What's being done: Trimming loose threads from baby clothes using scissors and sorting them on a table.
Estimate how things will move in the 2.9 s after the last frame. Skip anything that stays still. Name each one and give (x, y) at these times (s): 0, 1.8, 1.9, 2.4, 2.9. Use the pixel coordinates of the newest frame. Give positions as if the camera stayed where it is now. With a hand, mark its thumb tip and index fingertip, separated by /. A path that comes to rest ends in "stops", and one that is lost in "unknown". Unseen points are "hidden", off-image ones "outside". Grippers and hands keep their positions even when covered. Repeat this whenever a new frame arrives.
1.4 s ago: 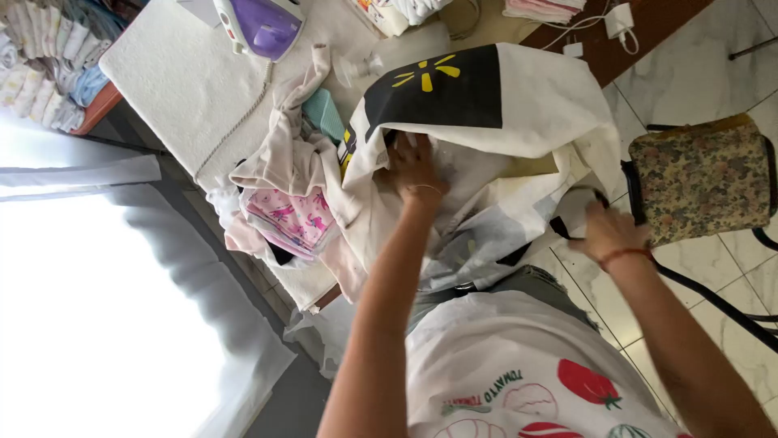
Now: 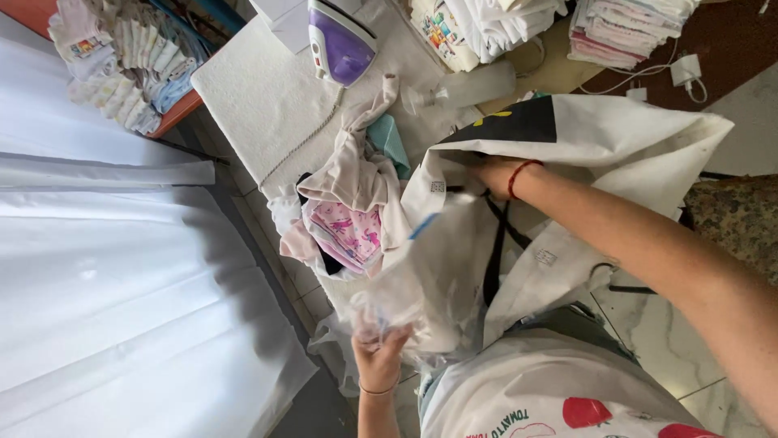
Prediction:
white and yellow tote bag: (559, 195) outside outside outside (727, 376)
clear plastic bag with blue strip: (419, 286) (539, 220) stops
left hand: (405, 329)/(393, 318) (611, 285)/(622, 247) (652, 302)/(667, 270) (674, 354)/(688, 336) (572, 390)/(579, 368)
right hand: (500, 189)/(480, 180) outside outside outside outside

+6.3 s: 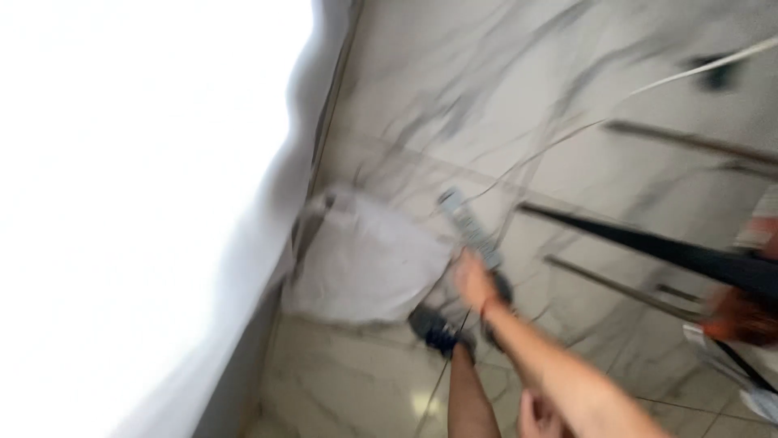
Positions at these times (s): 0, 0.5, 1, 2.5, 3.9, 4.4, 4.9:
right hand: (456, 271)/(458, 255) outside unknown

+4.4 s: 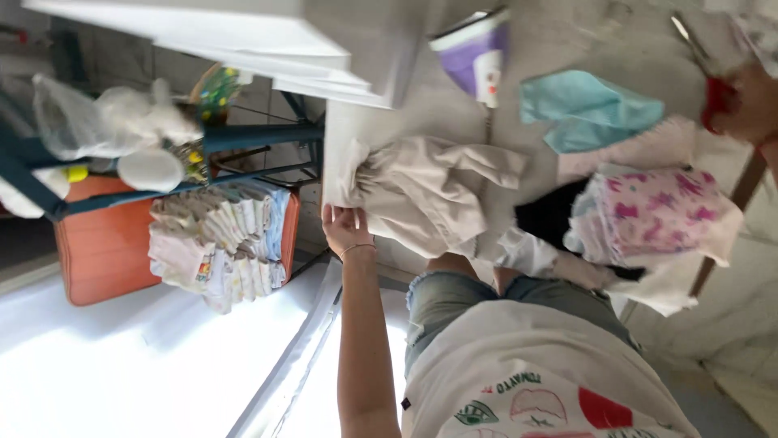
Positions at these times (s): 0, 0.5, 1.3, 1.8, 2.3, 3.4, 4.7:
cream long-sleeved baby top: (419, 192) (452, 185) (429, 200) (429, 197) (441, 198) (437, 193) (433, 194)
red-handled scissors: (709, 79) (598, 133) (392, 233) (385, 228) (388, 244) (357, 236) (368, 242)
left hand: (349, 214)/(327, 201) (371, 148)/(381, 138) (298, 200)/(301, 204) (307, 198)/(305, 192) (338, 196)/(335, 201) (329, 197)/(330, 202) (326, 200)/(330, 204)

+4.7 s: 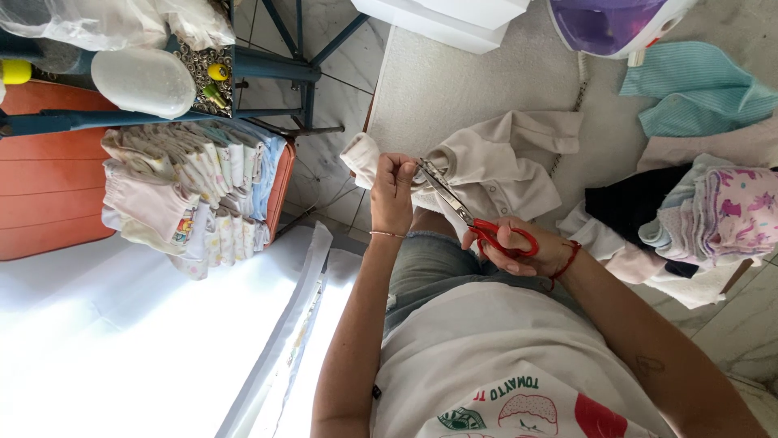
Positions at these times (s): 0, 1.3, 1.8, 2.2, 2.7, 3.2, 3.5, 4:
cream long-sleeved baby top: (492, 168) (481, 168) (481, 172) (481, 171) (482, 172) (484, 171) (485, 170) (463, 176)
red-handled scissors: (474, 223) (469, 222) (451, 227) (448, 228) (447, 227) (442, 219) (444, 220) (529, 159)
left hand: (409, 162)/(410, 168) (399, 172)/(390, 159) (392, 169)/(382, 170) (393, 166)/(384, 170) (397, 168)/(384, 174) (393, 169)/(385, 174) (385, 168)/(381, 173) (317, 224)/(303, 214)
right hand: (496, 222)/(482, 259) (473, 242)/(459, 242) (462, 241)/(446, 247) (470, 232)/(439, 249) (465, 232)/(438, 247) (445, 241)/(433, 240) (446, 248)/(435, 238) (506, 189)/(522, 168)

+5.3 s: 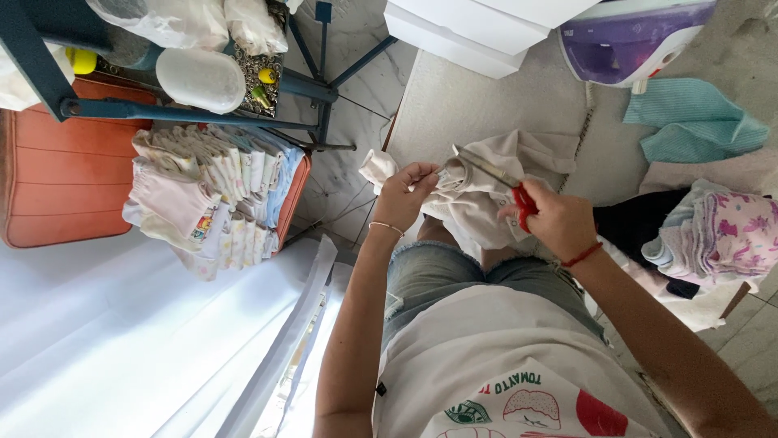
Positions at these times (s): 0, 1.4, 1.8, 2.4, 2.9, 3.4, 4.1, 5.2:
cream long-sleeved baby top: (492, 183) (484, 135) stops
red-handled scissors: (511, 186) (533, 253) (524, 252) (521, 252) (513, 253) (511, 249) (510, 246) (609, 214)
left hand: (441, 178)/(442, 170) (472, 212)/(464, 209) (469, 215)/(458, 211) (466, 218)/(454, 215) (457, 224)/(447, 212) (451, 217)/(441, 218) (450, 218)/(438, 218) (427, 203)/(422, 202)
right hand: (513, 207)/(523, 182) (539, 268)/(528, 271) (535, 262)/(522, 276) (531, 272)/(522, 276) (522, 265)/(516, 278) (514, 260)/(519, 276) (518, 257)/(516, 273) (584, 245)/(594, 237)

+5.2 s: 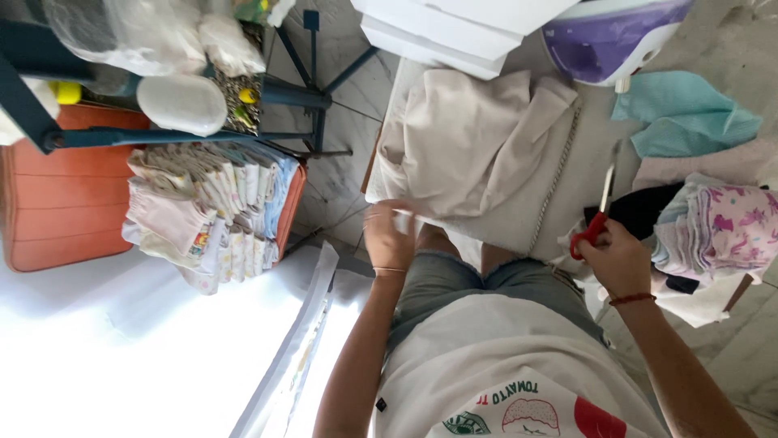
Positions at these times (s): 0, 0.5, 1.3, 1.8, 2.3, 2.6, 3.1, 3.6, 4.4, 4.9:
cream long-sleeved baby top: (468, 144) (474, 147) (485, 189) (451, 169) (442, 161) (447, 165) (451, 157) (450, 158) (455, 211) (267, 274)
red-handled scissors: (601, 213) (565, 220) (567, 233) (567, 233) (567, 233) (567, 233) (567, 233) (567, 233) hidden hidden
left hand: (415, 211)/(409, 210) (427, 197)/(408, 194) (351, 210)/(367, 178) (361, 212)/(353, 203) (345, 207)/(358, 215) (341, 200)/(356, 206) (442, 245)/(446, 223) (417, 217)/(433, 208) (411, 194)/(390, 195) (257, 273)/(261, 266)
right hand: (578, 246)/(587, 236) (564, 228)/(576, 243) (642, 174)/(652, 148) (590, 193)/(606, 171) (454, 236)/(449, 230) (481, 274)/(480, 264) (585, 175)/(603, 170) (486, 231)/(470, 213) (481, 199)/(511, 186) (392, 243)/(410, 209)

